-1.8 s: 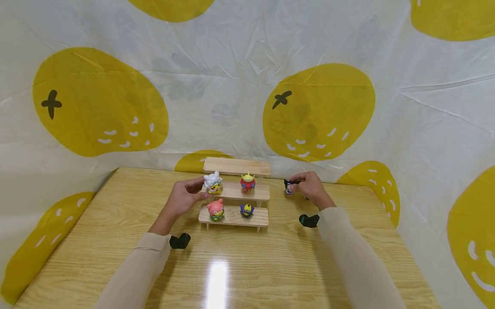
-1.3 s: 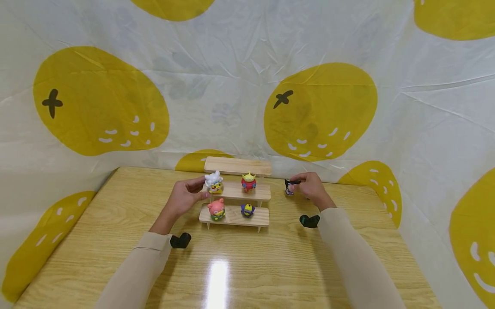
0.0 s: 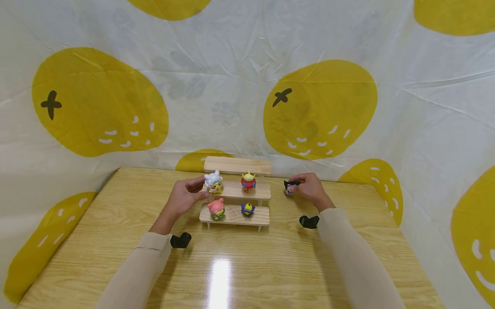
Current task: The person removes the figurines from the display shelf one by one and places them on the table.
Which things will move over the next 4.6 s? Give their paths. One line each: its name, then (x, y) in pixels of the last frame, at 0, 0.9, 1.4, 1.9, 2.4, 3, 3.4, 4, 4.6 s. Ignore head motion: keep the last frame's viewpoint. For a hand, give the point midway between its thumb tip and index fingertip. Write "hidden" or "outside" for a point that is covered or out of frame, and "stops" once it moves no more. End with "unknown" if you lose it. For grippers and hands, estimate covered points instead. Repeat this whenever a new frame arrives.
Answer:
right hand: (294, 186) (293, 186) (292, 186) (292, 185) (293, 176) (288, 179) (280, 185) (265, 187) (257, 185)

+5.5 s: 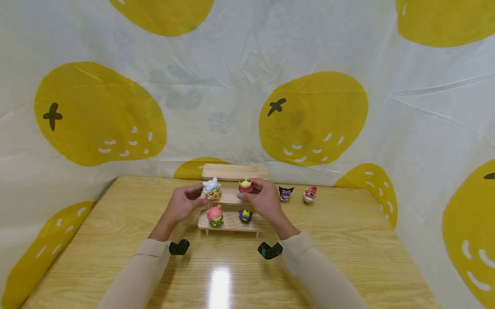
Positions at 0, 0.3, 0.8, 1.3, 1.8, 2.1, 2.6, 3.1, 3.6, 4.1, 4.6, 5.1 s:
green alien figurine in red costume: (246, 187) (248, 187) (254, 187) (261, 188) (267, 188) (270, 189) (275, 189) (279, 190) (284, 192) (289, 193) (294, 195) (297, 197)
right hand: (246, 189) (248, 188) (255, 188) (262, 189) (268, 189) (271, 190) (277, 190) (280, 191) (285, 192) (288, 194) (294, 196) (298, 197)

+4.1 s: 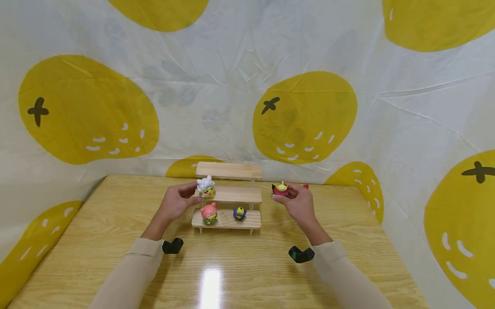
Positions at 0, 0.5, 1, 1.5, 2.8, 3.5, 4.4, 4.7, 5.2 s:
green alien figurine in red costume: (282, 191) (286, 193) (289, 194) (292, 196) (297, 199) (301, 201) stops
right hand: (281, 191) (286, 194) (290, 194) (294, 195) (299, 200) (304, 202) stops

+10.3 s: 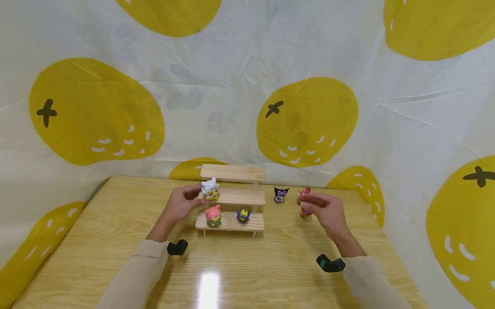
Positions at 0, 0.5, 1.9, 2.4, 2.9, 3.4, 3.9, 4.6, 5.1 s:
yellow figurine with white hood: (210, 190) (210, 190) (210, 190) (210, 190) (210, 188) (210, 187) (214, 187) (226, 185) (238, 184)
right hand: (307, 200) (282, 201) (233, 191) (221, 189) (211, 188) (211, 188) (216, 188) (229, 187) (241, 185)

